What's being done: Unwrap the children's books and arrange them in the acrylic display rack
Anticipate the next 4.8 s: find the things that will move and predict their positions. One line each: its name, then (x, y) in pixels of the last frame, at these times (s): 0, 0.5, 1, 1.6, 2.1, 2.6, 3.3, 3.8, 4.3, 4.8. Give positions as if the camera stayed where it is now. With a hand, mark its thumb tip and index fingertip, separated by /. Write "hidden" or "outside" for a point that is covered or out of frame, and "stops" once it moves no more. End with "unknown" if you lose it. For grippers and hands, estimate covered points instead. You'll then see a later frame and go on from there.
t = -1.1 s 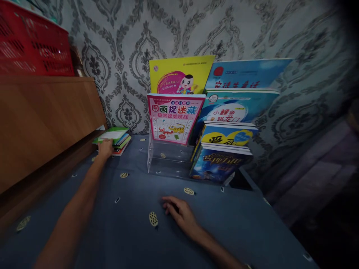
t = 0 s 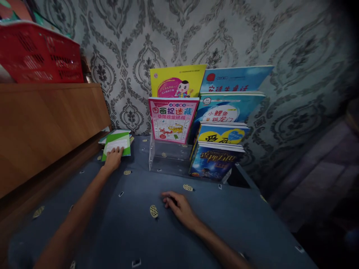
green and white book: (117, 146) (119, 160) (123, 179) (125, 178) (131, 186) (162, 205) (162, 209) (161, 209) (163, 212) (164, 210)
left hand: (117, 157)/(124, 147) (119, 175)/(128, 165) (127, 175)/(128, 171) (122, 164)/(120, 160) (125, 173)/(121, 171) (138, 198)/(136, 197) (135, 200)/(131, 207) (136, 205)/(132, 210) (138, 206)/(138, 206) (140, 202)/(145, 193)
right hand: (165, 197)/(159, 195) (164, 198)/(159, 196) (165, 199)/(159, 196) (165, 199)/(159, 197) (166, 198)/(159, 195) (180, 187)/(174, 184) (178, 196)/(173, 193) (177, 195)/(171, 191) (180, 198)/(173, 193) (179, 199)/(174, 193)

